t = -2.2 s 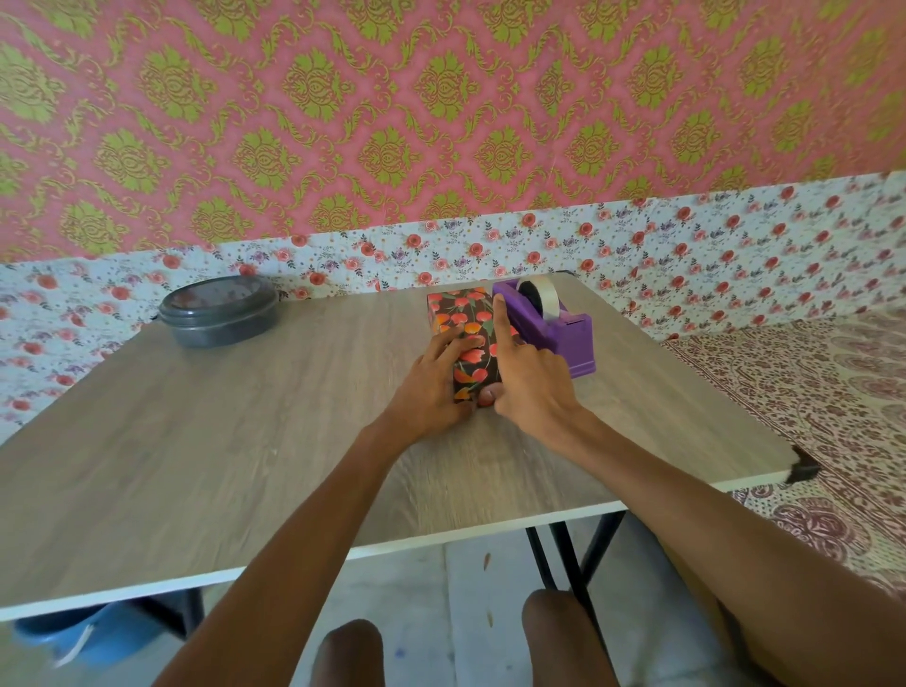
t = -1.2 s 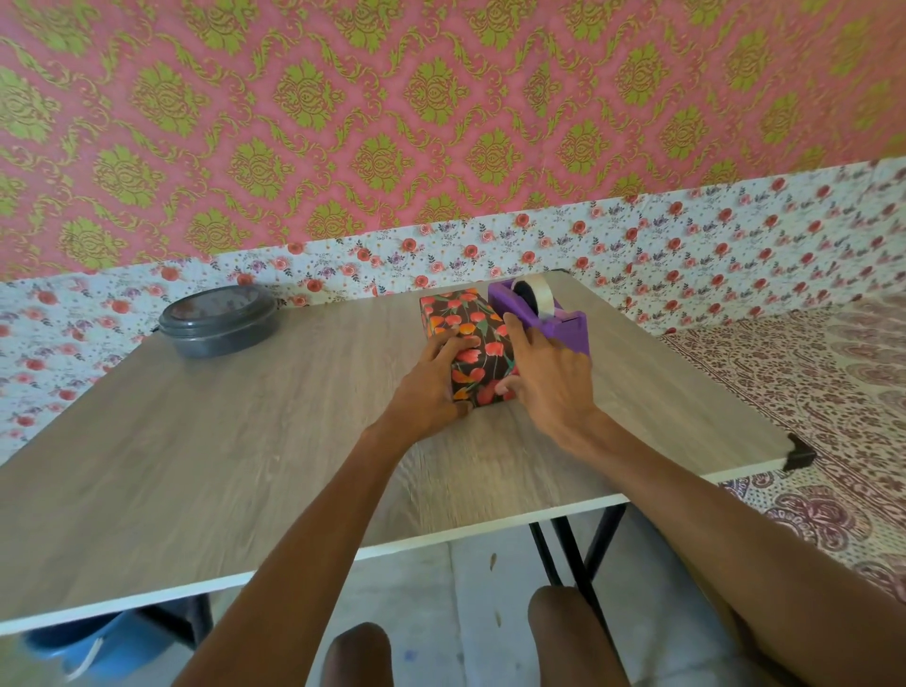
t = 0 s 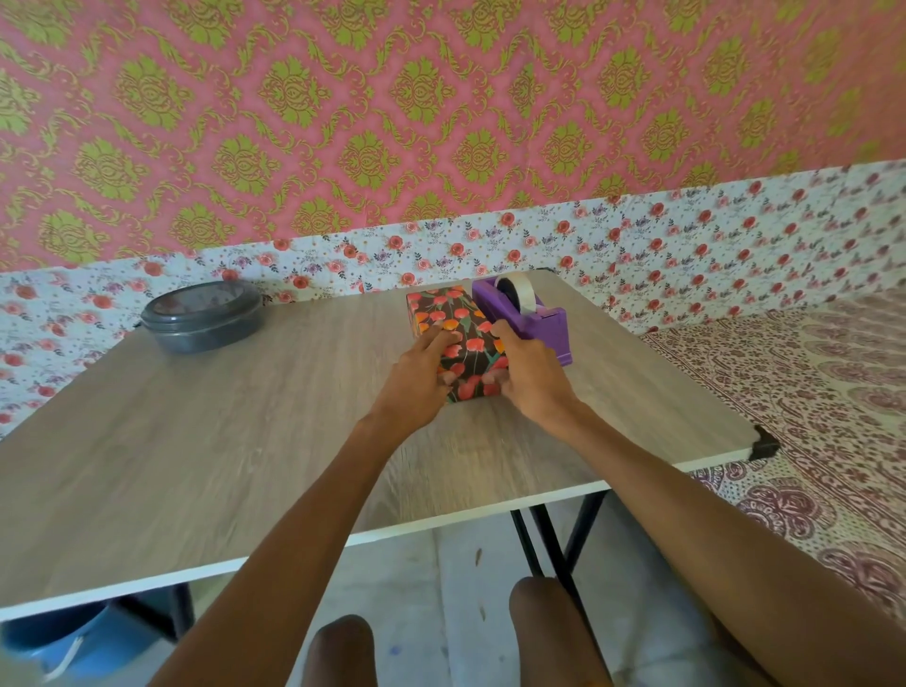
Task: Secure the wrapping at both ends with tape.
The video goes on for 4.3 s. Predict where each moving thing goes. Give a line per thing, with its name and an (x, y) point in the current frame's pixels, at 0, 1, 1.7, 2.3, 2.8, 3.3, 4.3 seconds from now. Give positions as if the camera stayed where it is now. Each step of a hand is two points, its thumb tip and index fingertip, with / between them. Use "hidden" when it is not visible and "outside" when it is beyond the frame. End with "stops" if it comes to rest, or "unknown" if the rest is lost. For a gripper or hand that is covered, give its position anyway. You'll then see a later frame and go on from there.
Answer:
box wrapped in tulip paper: (456, 339) (434, 343) (451, 346) stops
purple tape dispenser: (527, 313) (527, 313) (521, 322) (518, 327) (511, 325) stops
strip of clear tape: hidden hidden hidden hidden (518, 320) (517, 321) (527, 360)
left hand: (456, 367)/(457, 333) (430, 361)/(421, 333) (456, 393)/(444, 335) stops
right hand: (492, 374)/(493, 329) (479, 366)/(472, 344) (540, 307)/(546, 309) (529, 335)/(518, 322) (522, 325)/(525, 331) (522, 323)/(524, 326) (526, 363)/(547, 352)

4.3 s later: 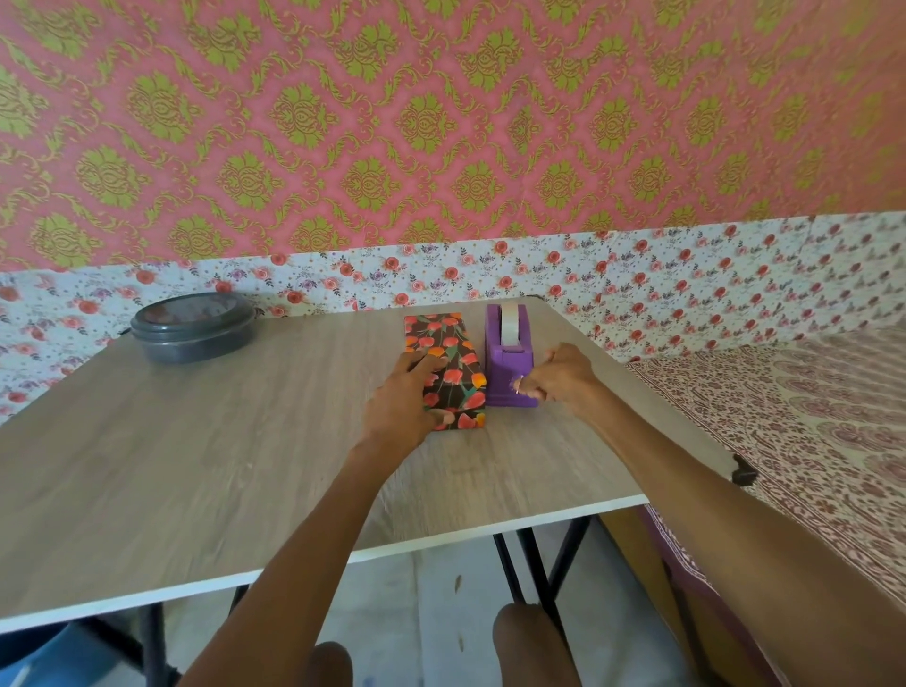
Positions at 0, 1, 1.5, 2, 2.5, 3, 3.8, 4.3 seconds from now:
purple tape dispenser: (510, 353) (510, 353) (510, 353) (510, 353) (510, 353) (511, 348) (567, 356) (582, 356)
strip of clear tape: (520, 384) (459, 379) hidden hidden hidden hidden hidden hidden
left hand: (450, 412)/(439, 357) (443, 419)/(441, 361) (443, 416)/(440, 357) (441, 420)/(439, 361) (443, 423)/(435, 360) (451, 389)/(438, 354) (480, 397)/(441, 354) (483, 400)/(444, 359)
right hand: (518, 387)/(539, 377) (468, 409)/(446, 355) (469, 395)/(483, 343) (454, 400)/(469, 354) (459, 407)/(464, 364) (484, 376)/(525, 340) (552, 383)/(595, 354) (576, 377)/(619, 358)

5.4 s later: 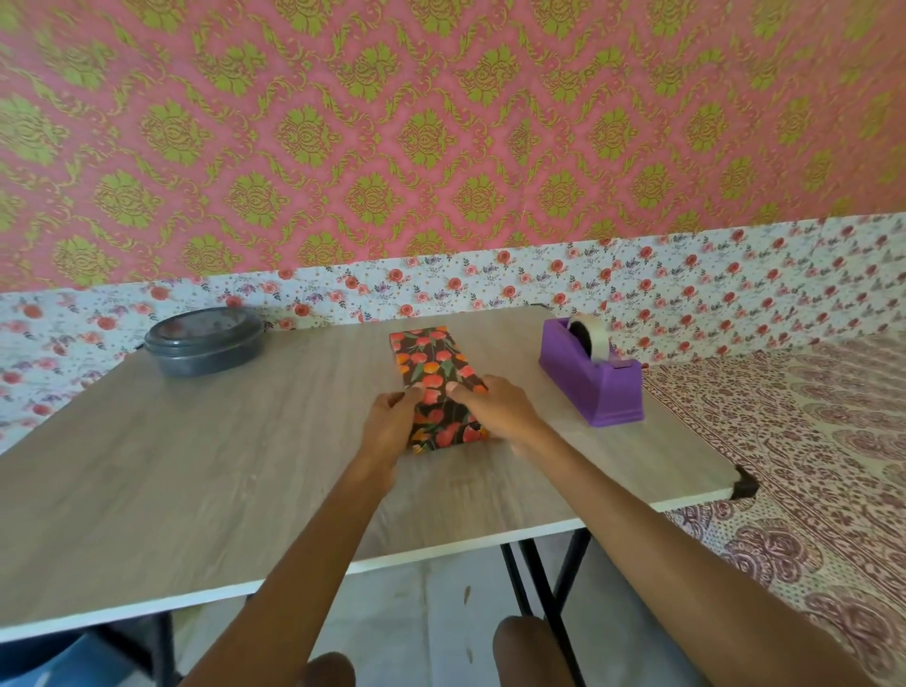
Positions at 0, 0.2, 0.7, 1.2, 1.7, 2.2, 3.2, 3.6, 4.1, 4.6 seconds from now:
box wrapped in tulip paper: (437, 384) (410, 389) (379, 382) (393, 391) (405, 395) (411, 406) (406, 419) stops
left hand: (419, 384)/(419, 396) (392, 378)/(376, 393) (313, 366)/(302, 387) (337, 374)/(320, 390) (370, 438)/(334, 378) (378, 448)/(338, 382) (366, 468)/(329, 403) (368, 465)/(328, 404) (370, 459)/(326, 402) (375, 455)/(337, 401)
right hand: (445, 382)/(460, 399) (446, 389)/(444, 383) (444, 375)/(431, 347) (454, 369)/(438, 347) (445, 425)/(445, 351) (454, 451)/(480, 361) (455, 464)/(466, 385) stops

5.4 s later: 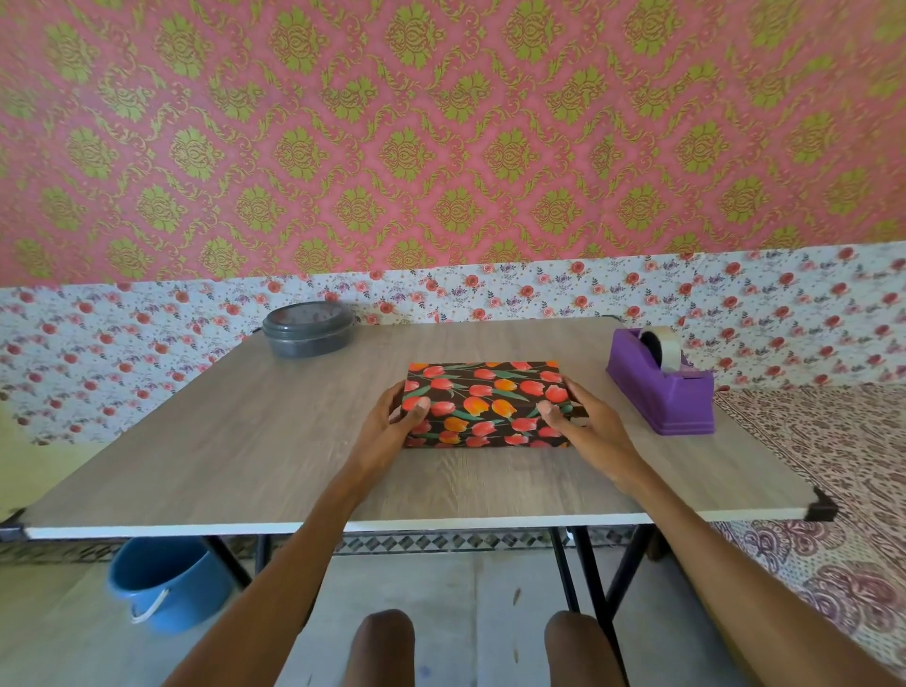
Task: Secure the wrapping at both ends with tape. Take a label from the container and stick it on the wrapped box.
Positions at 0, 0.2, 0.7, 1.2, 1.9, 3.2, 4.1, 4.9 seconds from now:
box wrapped in tulip paper: (486, 404) (486, 405) (489, 406) (488, 406) (498, 396) (492, 412) (490, 433) (490, 433)
round clear plastic container: (309, 340) (309, 340) (309, 340) (309, 340) (309, 340) (309, 340) (309, 340) (276, 343)
round grey lid: (307, 319) (307, 319) (307, 319) (307, 319) (307, 319) (307, 319) (307, 319) (278, 320)
left hand: (428, 398)/(413, 382) (427, 395)/(414, 382) (430, 392)/(411, 384) (425, 388)/(418, 396) (421, 364)/(434, 373) (475, 408)/(456, 372) (354, 358)/(358, 359) (279, 395)/(259, 375)
right hand: (537, 405)/(542, 375) (537, 402)/(541, 377) (538, 397)/(540, 385) (541, 385)/(543, 398) (564, 388)/(560, 365) (514, 440)/(526, 363) (401, 330)/(405, 316) (297, 339)/(298, 342)

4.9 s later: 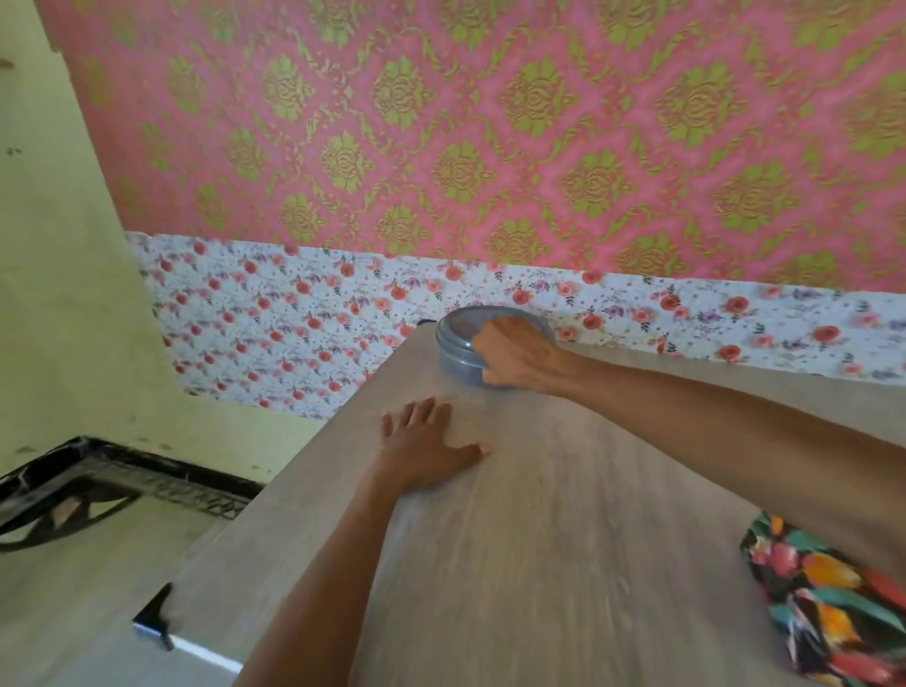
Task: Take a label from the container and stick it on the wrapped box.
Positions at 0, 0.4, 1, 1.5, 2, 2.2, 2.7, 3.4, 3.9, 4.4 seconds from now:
round clear plastic container: (481, 364) (499, 470) (544, 593) (538, 583) (528, 579) (523, 582) (507, 572) (493, 562) stops
round grey lid: (490, 333) (504, 421) (542, 528) (536, 521) (529, 518) (524, 523) (512, 512) (497, 505) (493, 500) (494, 498)
left hand: (479, 441)/(445, 400) (434, 402)/(434, 420) (446, 487)/(443, 508) (476, 482)/(454, 497) (510, 473)/(476, 439) (518, 456)/(490, 408) (482, 451)/(472, 391) (454, 452)/(450, 432) (456, 441)/(447, 430) (453, 435)/(448, 429)
right hand: (502, 360)/(506, 365) (529, 485)/(526, 454) (564, 514)/(598, 486) (560, 507)/(578, 480) (558, 491)/(562, 470) (548, 484)/(561, 460) (534, 466)/(538, 443) (526, 464)/(515, 433) (516, 454)/(513, 431) (519, 458)/(514, 439)

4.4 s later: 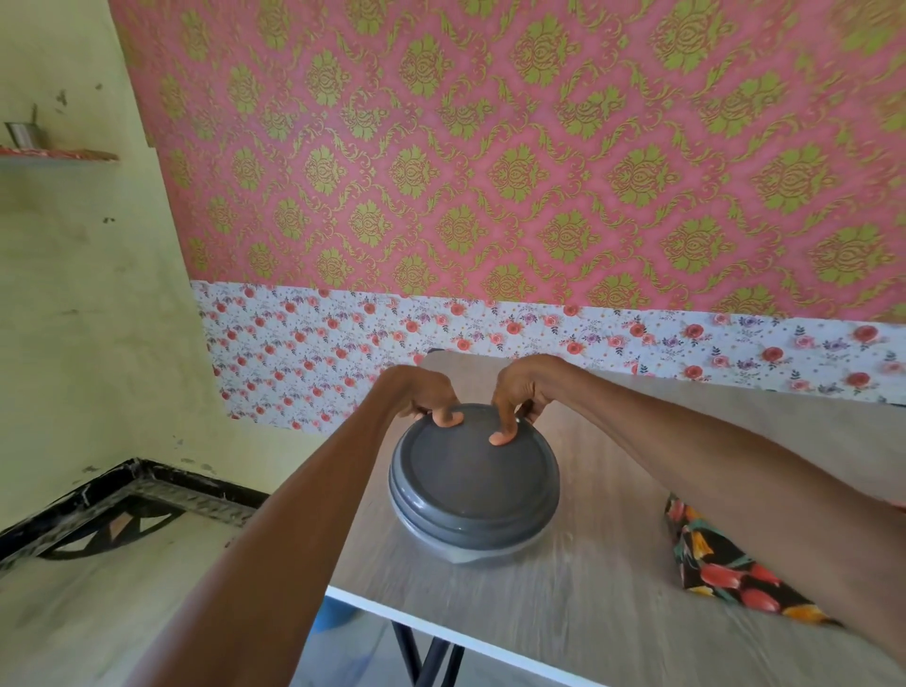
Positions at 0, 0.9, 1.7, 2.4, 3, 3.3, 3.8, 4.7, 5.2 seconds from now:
round clear plastic container: (474, 521) (467, 515) (467, 506) (461, 492) (467, 499) (470, 502) stops
round grey lid: (474, 472) (472, 422) (551, 434) (563, 438) stops
white label with red print: hidden (473, 523) (473, 523) (473, 527) (486, 527) (479, 511) (473, 492) (631, 400) (760, 404)
left hand: (446, 429)/(444, 427) (408, 430)/(413, 435) (391, 456)/(405, 444) (386, 442)/(401, 427) (394, 451)/(407, 439) (394, 449)/(406, 439) (446, 444)/(444, 454) (601, 414)/(597, 412) (728, 418)/(734, 413)
right hand: (494, 444)/(492, 432) (505, 367)/(499, 376) (574, 474)/(567, 472) (445, 531)/(469, 521) (476, 536)/(460, 527) (482, 491)/(458, 494) (483, 477)/(483, 488) (627, 413)/(643, 388) (752, 412)/(821, 377)

